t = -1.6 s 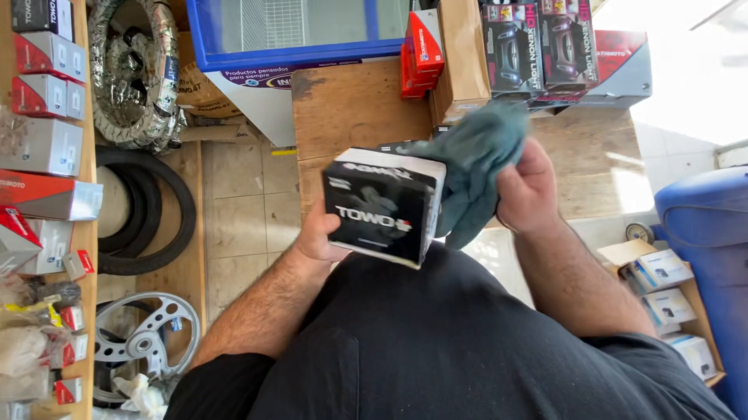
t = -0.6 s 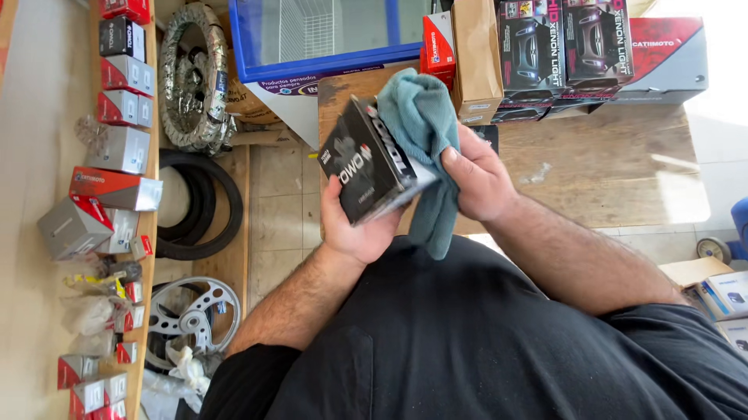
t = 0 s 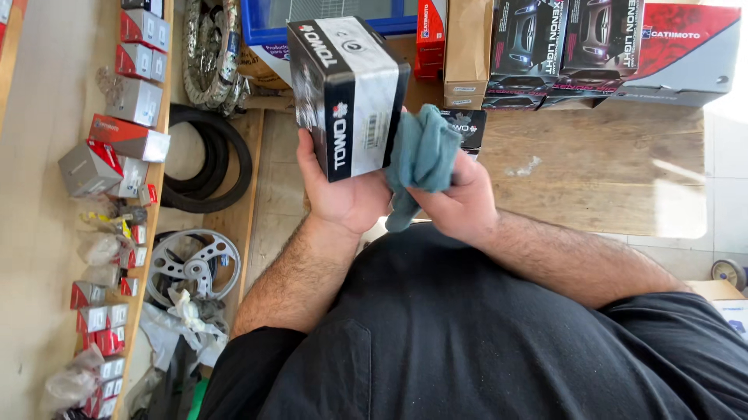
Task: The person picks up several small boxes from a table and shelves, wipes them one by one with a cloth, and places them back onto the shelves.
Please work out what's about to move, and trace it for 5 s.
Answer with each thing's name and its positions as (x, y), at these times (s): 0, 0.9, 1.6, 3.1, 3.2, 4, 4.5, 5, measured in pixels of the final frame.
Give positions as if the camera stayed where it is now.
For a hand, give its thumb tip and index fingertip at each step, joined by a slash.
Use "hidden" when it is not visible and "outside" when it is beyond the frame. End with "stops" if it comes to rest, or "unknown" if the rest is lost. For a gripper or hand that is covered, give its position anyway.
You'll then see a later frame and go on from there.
black and white TOWO box: (346, 99) (360, 133) (324, 226) outside outside outside outside outside
teal cloth: (421, 157) (511, 180) (555, 171) stops
left hand: (302, 135)/(353, 108) (311, 175)/(375, 150) (313, 237)/(323, 223) outside outside outside outside (107, 245)/(109, 232)
right hand: (404, 178)/(410, 169) (525, 178)/(508, 163) (365, 283)/(339, 169) (84, 198)/(58, 182) (87, 189)/(69, 181) (74, 160)/(65, 159) (101, 164)/(93, 160) (155, 242)/(152, 233)

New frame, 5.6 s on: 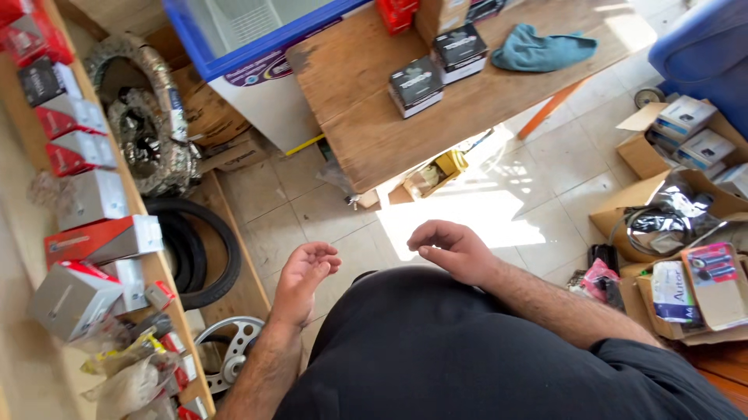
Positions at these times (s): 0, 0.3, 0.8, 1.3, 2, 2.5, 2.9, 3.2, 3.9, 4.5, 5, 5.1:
black and white TOWO box: (416, 86) (416, 86) (416, 86) (413, 84) (414, 90) (476, 55) outside outside outside outside outside outside
teal cloth: (540, 50) (540, 50) (540, 50) (540, 50) (540, 50) (525, 62) outside outside outside outside outside outside
left hand: (325, 260)/(323, 244) (417, 209)/(406, 188) (420, 161)/(393, 132) (418, 115)/(399, 69) (418, 118)/(392, 83) (495, 83)/(436, 61) (593, 4)/outside outside outside (574, 14)/outside outside (510, 7)/outside
right hand: (420, 252)/(412, 240) (536, 208)/(528, 197) (583, 171)/(577, 164) (560, 95)/(557, 88) (534, 62)/(554, 56) (520, 84)/(519, 74) outside outside outside outside outside outside

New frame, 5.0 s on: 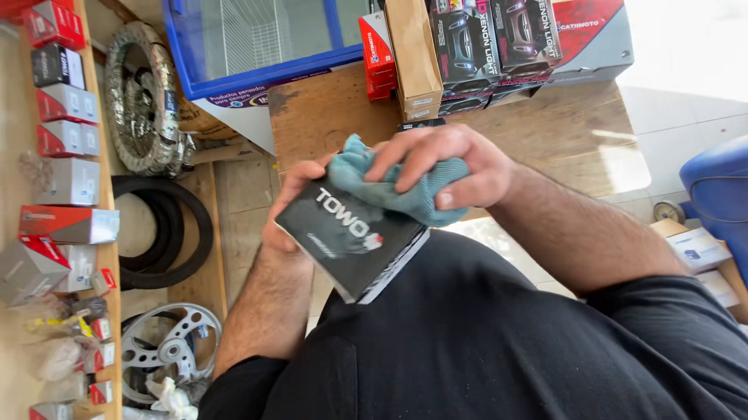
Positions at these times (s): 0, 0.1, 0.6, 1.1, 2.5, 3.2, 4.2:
black and white TOWO box: (351, 237) (345, 234) (351, 193) (346, 193) (357, 183) (420, 149) (476, 165)
teal cloth: (395, 184) (383, 168) (435, 166) (403, 160) (361, 149) (519, 73) (523, 143)
left hand: (294, 266)/(317, 166) (277, 250)/(309, 156) (290, 212)/(309, 153) (297, 205)/(307, 164) (309, 181)/(340, 155) (382, 159)/(430, 142) (490, 210)/(435, 173)
right hand: (442, 205)/(399, 187) (424, 188)/(380, 173) (446, 186)/(423, 156) (400, 195)/(385, 165) (353, 215)/(345, 209) (458, 179)/(442, 169) (493, 168)/(496, 146)

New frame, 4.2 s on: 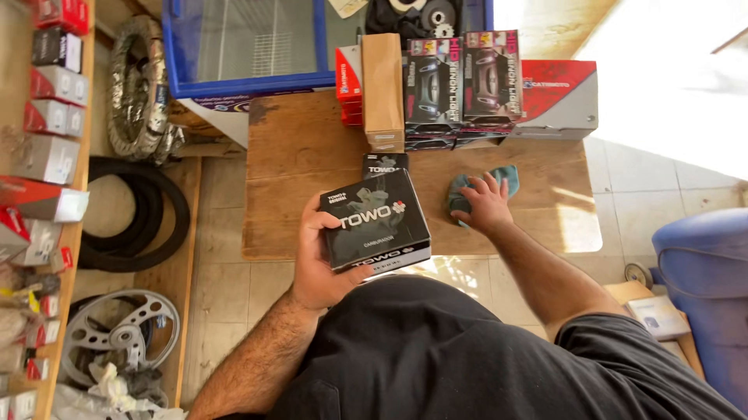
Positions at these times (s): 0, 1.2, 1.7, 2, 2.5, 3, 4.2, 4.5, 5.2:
black and white TOWO box: (375, 224) (138, 396) (77, 339) (7, 302) outside outside outside outside hidden
left hand: (380, 270)/(337, 225) outside (12, 404)/outside outside outside outside outside (34, 292)/(45, 279) (258, 338)/(266, 317)
right hand: (454, 210)/(459, 189) outside/(46, 417) (20, 383)/outside outside outside outside outside (89, 311)/(95, 288) (286, 415)/(293, 401)

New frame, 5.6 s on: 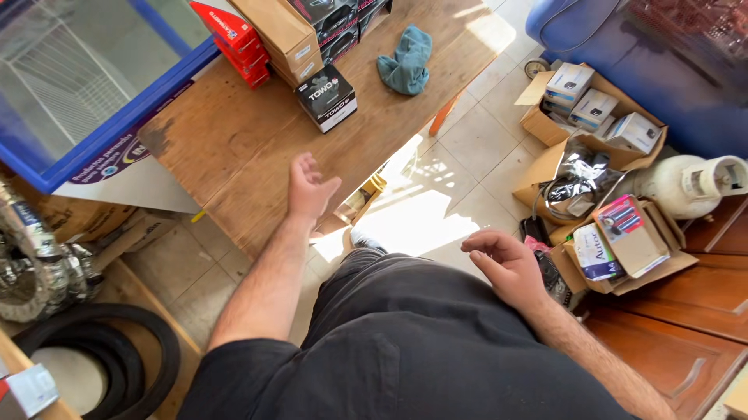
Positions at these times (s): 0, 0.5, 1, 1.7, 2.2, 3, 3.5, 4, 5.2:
black and white TOWO box: (326, 98) (328, 99) (336, 105) (326, 63) (393, 10) (341, 75) (313, 76) (345, 105) (369, 90)
teal cloth: (404, 62) (404, 62) (404, 62) (414, 73) outside (366, 3) (363, 14) (362, 53) (413, 9)
left hand: (341, 180)/(313, 157) (335, 134)/(307, 92) (344, 131)/(314, 100) (319, 111)/(327, 90) (396, 53)/(321, 16) (375, 134)/(284, 70) (363, 113)/(281, 72) (399, 134)/(232, 83) (351, 140)/(306, 74)
right hand: (471, 255)/(469, 243) (454, 161)/(453, 155) (436, 118)/(434, 106) (416, 103)/(406, 89) outside (402, 44)/(382, 12) (376, 106)/(343, 75) (389, 106)/(361, 87) (466, 59)/(393, 35)

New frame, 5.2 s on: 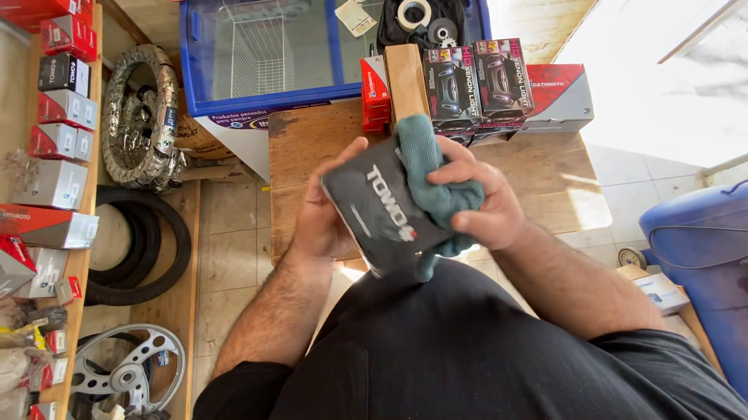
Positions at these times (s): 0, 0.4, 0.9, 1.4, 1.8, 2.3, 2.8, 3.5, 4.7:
black and white TOWO box: (383, 208) (399, 234) (418, 218) (360, 229) (330, 227) (344, 186) (383, 172) (376, 218) outside
teal cloth: (435, 181) (440, 171) (465, 150) (362, 186) (331, 172) (339, 163) (463, 129) (468, 160) (268, 384)
left hand: (352, 230)/(354, 169) (368, 221)/(384, 197) (392, 230)/(377, 142) (390, 245)/(345, 154) (302, 229)/(314, 154) (322, 193)/(352, 192) (355, 177)/(386, 160) (357, 231)/(350, 219) outside
right hand: (455, 235)/(421, 184) (432, 207)/(422, 169) (455, 220)/(452, 176) (375, 240)/(358, 201) (367, 204)/(356, 166) (345, 226)/(331, 211) (432, 182)/(448, 129) (465, 183)/(472, 165) outside/(58, 398)

